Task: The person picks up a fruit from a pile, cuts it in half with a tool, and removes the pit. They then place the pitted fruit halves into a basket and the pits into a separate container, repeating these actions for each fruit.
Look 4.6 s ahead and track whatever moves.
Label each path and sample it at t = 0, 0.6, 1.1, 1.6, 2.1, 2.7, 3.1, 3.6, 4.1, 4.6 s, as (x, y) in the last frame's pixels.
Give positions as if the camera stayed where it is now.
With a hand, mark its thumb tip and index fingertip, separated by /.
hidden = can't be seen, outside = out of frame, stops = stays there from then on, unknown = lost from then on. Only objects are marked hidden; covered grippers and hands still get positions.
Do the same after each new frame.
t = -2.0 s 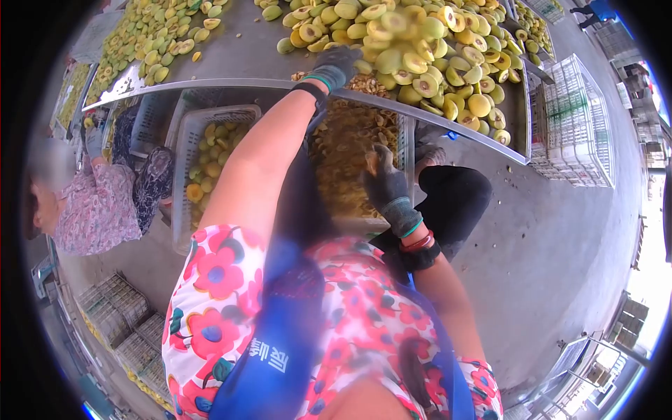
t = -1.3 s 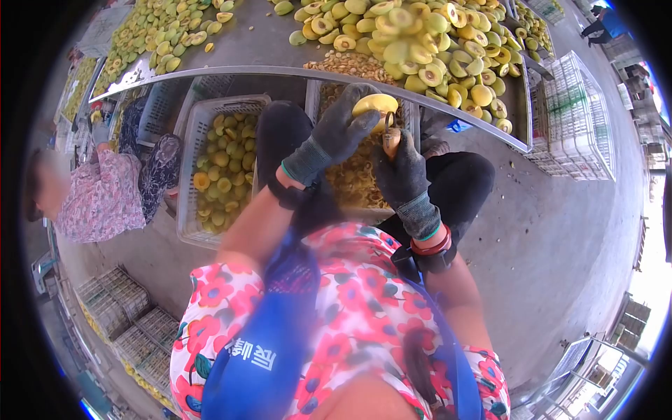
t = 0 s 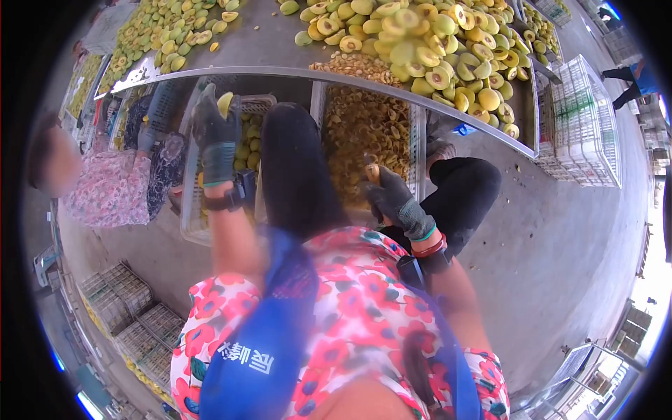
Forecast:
pitting knife with wooden handle: (372, 171) (388, 159) (393, 147) (401, 157) (393, 164) (377, 174) (360, 172) (376, 156) (399, 158) (391, 145)
yellow peach half: hidden hidden (368, 82) (390, 124) (390, 133) (378, 141) (329, 113) hidden hidden hidden
left hand: (233, 96)/(218, 86) (351, 47)/(355, 35) (370, 74)/(374, 72) (391, 129)/(391, 106) (394, 141)/(395, 115) (381, 146)/(386, 121) (311, 98)/(341, 103) (357, 68)/(345, 42) (410, 54)/(397, 43) (374, 121)/(370, 85)
right hand: (364, 186)/(364, 182) (378, 170)/(379, 167) (380, 159)/(385, 146) (383, 167)/(387, 155) (377, 175)/(374, 163) (378, 180)/(368, 189) (357, 186)/(351, 184) (369, 165)/(367, 166) (388, 170)/(388, 165) (378, 154)/(377, 151)

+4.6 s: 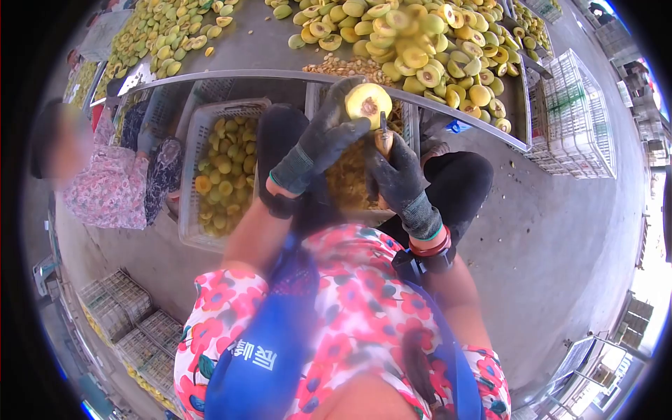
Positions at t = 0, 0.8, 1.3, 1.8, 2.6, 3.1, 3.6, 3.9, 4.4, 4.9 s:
pitting knife with wooden handle: (383, 140) (371, 150) (366, 161) (362, 169) (344, 158) (349, 165) (355, 148) (366, 149) (379, 149) (389, 140)
yellow peach half: (369, 105) (365, 121) (363, 132) (361, 141) (248, 120) (257, 117) hidden hidden hidden hidden
yellow peach half: hidden hidden hidden hidden hidden hidden hidden (329, 32) (369, 35) (365, 115)
left hand: (366, 116)/(361, 83) (362, 129)/(361, 101) (360, 136)/(371, 113) (358, 144)/(368, 120) (231, 113)/(244, 101) (245, 113)/(249, 101) (301, 34)/(291, 23) (333, 34)/(322, 29) (372, 41)/(371, 31) (373, 116)/(378, 95)
right hand: (370, 149)/(370, 146) (356, 158)/(354, 145) (361, 176)/(355, 178) (363, 182)/(360, 189) (337, 167)/(345, 159) (348, 176)/(355, 166) (354, 157)/(362, 147) (365, 155)/(368, 150) (378, 156)/(382, 145) (375, 150)/(388, 129)

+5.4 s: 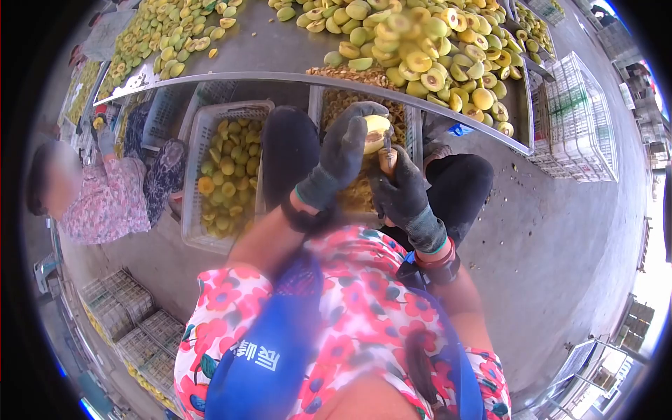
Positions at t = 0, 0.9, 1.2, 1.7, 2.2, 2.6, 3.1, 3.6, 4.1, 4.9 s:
pitting knife with wooden handle: (387, 157) (379, 181) (368, 176) (376, 162) (392, 158) (426, 136) (405, 154) (386, 158) (376, 163) (363, 180)
yellow peach half: (375, 133) (382, 150) (266, 121) hidden hidden hidden hidden hidden hidden hidden
yellow-green peach half with leaf: (360, 64) (360, 64) (360, 64) (360, 64) (376, 61) (395, 127) (379, 134) (371, 136) (368, 139) (362, 156)
left hand: (363, 118)/(382, 115) (380, 145)/(392, 141) (262, 128)/(256, 112) (327, 70)/(317, 57) (370, 67)/(371, 52) (386, 142)/(387, 94) (364, 139)/(374, 110) (368, 134)/(377, 118) (368, 131)/(374, 120) (368, 154)/(376, 141)
right hand: (377, 175)/(379, 158) (373, 195)/(370, 190) (352, 196)/(354, 188) (367, 175)/(377, 166) (382, 165)/(390, 156) (411, 143)/(404, 137) (392, 161)/(401, 151) (371, 168)/(381, 158) (365, 175)/(370, 163) (364, 178)/(360, 196)

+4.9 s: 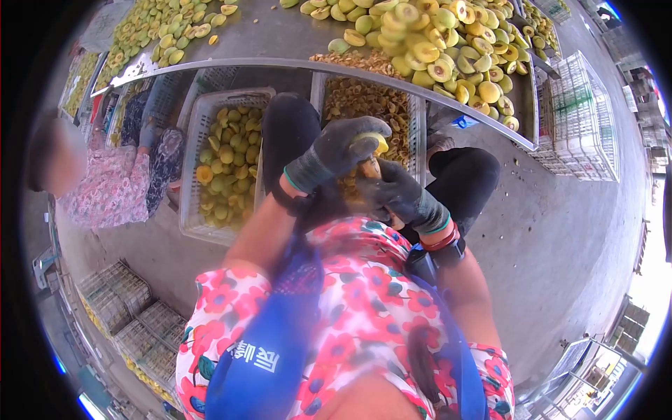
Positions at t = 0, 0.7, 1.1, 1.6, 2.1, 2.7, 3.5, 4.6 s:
pitting knife with wooden handle: (371, 168) (381, 154) (386, 134) (387, 141) (394, 131) (389, 143) (390, 145) (367, 167)
yellow-green peach half with leaf: (371, 144) (246, 99) hidden hidden hidden hidden hidden hidden
pale green peach half: (338, 46) (338, 46) (338, 46) (345, 40) (382, 110) (384, 120) (384, 123) (366, 143)
left hand: (377, 142)/(385, 129) (240, 92)/(237, 86) (317, 43)/(306, 36) (347, 37)/(350, 33) (380, 98)/(399, 93) (371, 105)/(393, 103) (366, 118)/(392, 104) (357, 99)/(385, 135)
right hand: (371, 166)/(367, 184) (365, 161)/(377, 146) (378, 143)/(390, 127) (379, 149)/(389, 136) (382, 142)/(392, 126) (372, 158)/(386, 134) (371, 156)/(384, 132) (353, 178)/(354, 161)

